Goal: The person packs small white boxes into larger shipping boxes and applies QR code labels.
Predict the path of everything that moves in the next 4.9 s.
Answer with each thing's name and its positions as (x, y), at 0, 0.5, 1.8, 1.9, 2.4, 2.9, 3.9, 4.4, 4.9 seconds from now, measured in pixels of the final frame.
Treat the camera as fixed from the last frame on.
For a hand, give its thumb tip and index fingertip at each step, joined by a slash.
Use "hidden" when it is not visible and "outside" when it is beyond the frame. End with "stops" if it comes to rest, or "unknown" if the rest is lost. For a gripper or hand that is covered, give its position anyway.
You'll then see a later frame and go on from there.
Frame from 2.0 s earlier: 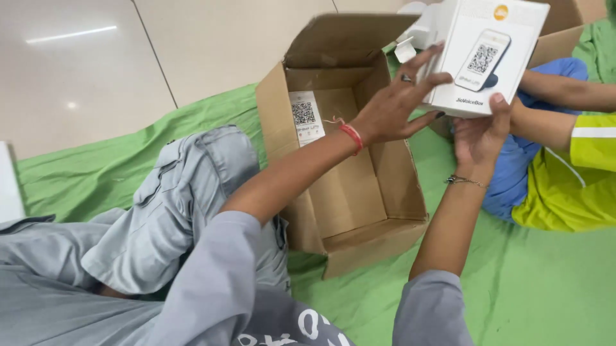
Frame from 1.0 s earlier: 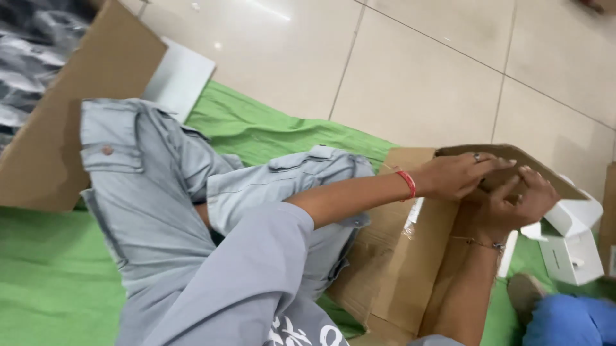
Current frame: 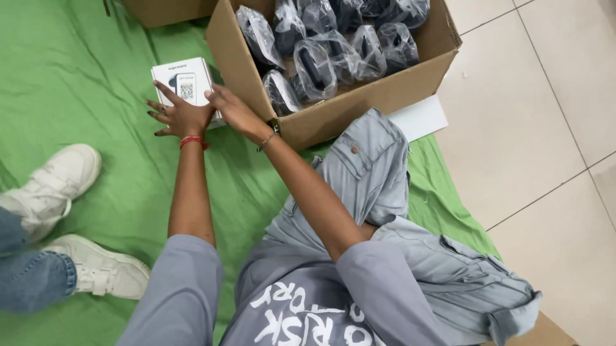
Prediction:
white Jio product box: (187, 88) (281, 37) (536, 202) (533, 200) (515, 208) (513, 218) (527, 213) stops
QR code label: hidden hidden hidden hidden hidden (475, 214) (495, 203) (591, 216) outside
left hand: (213, 93)/(151, 79) (293, 87)/(213, 25) (493, 205)/(522, 182) (488, 209)/(518, 194) (457, 197)/(476, 173) (493, 171)/(488, 162) (497, 184)/(504, 167) (554, 210)/(561, 186) outside
right hand: (210, 92)/(211, 84) (277, 49)/outside (532, 208)/(554, 204) (527, 200)/(547, 210) (494, 217)/(526, 196) (572, 208)/(586, 197) (483, 201)/(494, 210) (564, 231)/(572, 228) outside

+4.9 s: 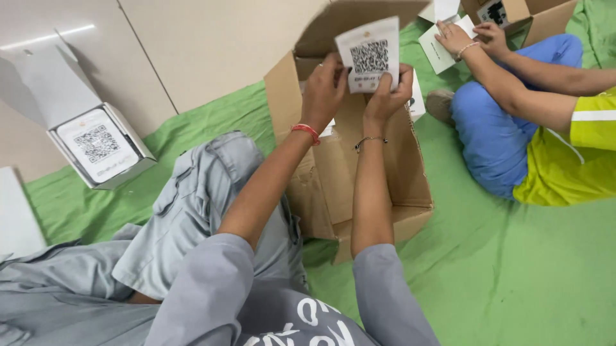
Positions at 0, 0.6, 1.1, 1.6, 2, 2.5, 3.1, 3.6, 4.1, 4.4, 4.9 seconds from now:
white Jio product box: (99, 146) (99, 146) (106, 154) (135, 136) (143, 134) (148, 140) stops
QR code label: (370, 56) (333, 88) (302, 116) hidden hidden hidden hidden hidden hidden hidden hidden
plastic-wrapped QR speaker device: (97, 145) (97, 145) (97, 145) (97, 145) (110, 142) (77, 145) outside outside outside outside outside
left hand: (342, 64)/(337, 57) (310, 92)/(304, 62) (111, 117)/(89, 101) (166, 166)/(107, 138) (140, 139)/(122, 131) (107, 138)/(117, 132) outside outside outside outside outside
right hand: (381, 67)/(381, 63) (318, 106)/(319, 94) (146, 73)/(136, 70) (142, 155)/(132, 105) (163, 160)/(135, 107) (128, 137)/(117, 114) outside outside outside outside outside

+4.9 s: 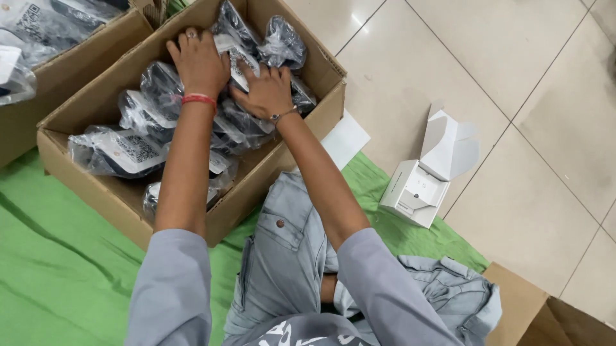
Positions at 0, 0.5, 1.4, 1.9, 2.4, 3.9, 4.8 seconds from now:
white Jio product box: (416, 192) (416, 192) (416, 192) (416, 192) (428, 185) (429, 191) (436, 181)
plastic-wrapped QR speaker device: (239, 63) (245, 74) (265, 72) (277, 76) stops
left hand: (224, 51)/(207, 33) (220, 73)/(219, 63) (250, 66)/(252, 44) (449, 140)/(427, 126) (451, 134)/(445, 140) (431, 163)/(425, 152) (426, 171)/(445, 146)
right hand: (231, 85)/(242, 55) (251, 118)/(270, 63) (269, 101)/(293, 70) (498, 166)/(478, 178) (516, 180)/(467, 166) (474, 190)/(455, 178) (446, 201)/(475, 181)

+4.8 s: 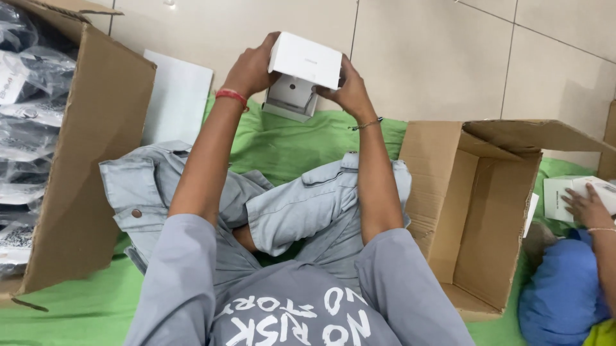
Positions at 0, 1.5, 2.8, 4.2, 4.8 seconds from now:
white Jio product box: (302, 73) (292, 74) (304, 55) (302, 57) (307, 63)
left hand: (281, 70)/(280, 30) (278, 91)/(257, 33) (293, 88)/(262, 6) (278, 22)/(273, 15) (292, 74)/(290, 45)
right hand: (315, 89)/(328, 51) (315, 122)/(332, 54) (340, 11)/(334, 16) (338, 32)/(337, 25) (315, 70)/(328, 50)

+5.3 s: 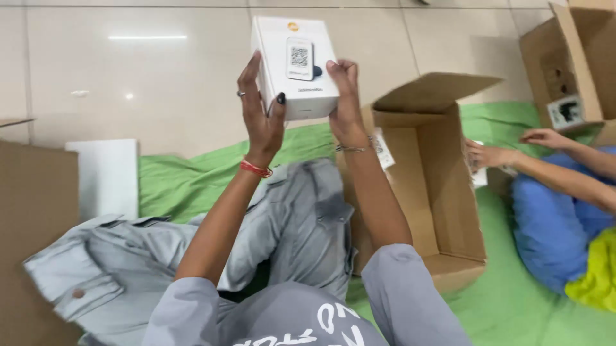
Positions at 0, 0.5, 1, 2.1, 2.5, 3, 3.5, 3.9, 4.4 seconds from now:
white Jio product box: (295, 67) (589, 144) (472, 155) hidden hidden hidden hidden hidden hidden
left hand: (281, 92)/(257, 55) (528, 180)/(550, 132) (476, 178)/(461, 156) (169, 91)/(92, 32) outside outside outside outside outside
right hand: (336, 61)/(329, 59) (553, 166)/(597, 149) (477, 147)/(459, 132) (211, 33)/outside outside/(27, 68) outside outside outside outside

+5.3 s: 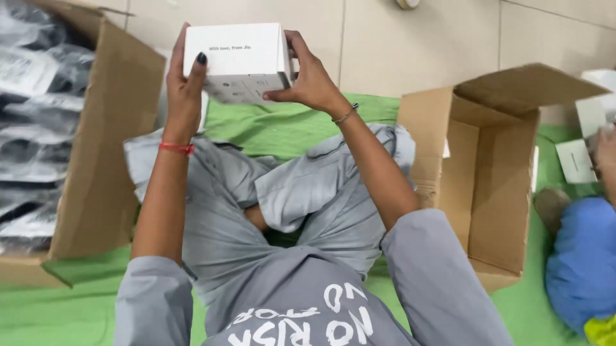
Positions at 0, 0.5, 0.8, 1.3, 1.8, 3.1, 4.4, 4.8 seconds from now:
white Jio product box: (238, 62) (291, 71) (292, 71) (289, 63) (282, 62) (282, 65) (283, 60) (283, 60)
QR code label: hidden hidden hidden hidden (290, 24) (278, 23) outside (453, 47)
left hand: (203, 62)/(186, 31) (260, 61)/(262, 55) (258, 57)/(264, 53) (265, 68)/(251, 47) (263, 24)/(253, 20) (277, 51)/(257, 15) outside (430, 32)/(434, 2)
right hand: (263, 101)/(267, 39) (298, 105)/(288, 69) (306, 96)/(296, 91) outside (319, 71)/(328, 42) (295, 35)/(290, 36) (316, 27)/(320, 6) (464, 60)/(469, 52)

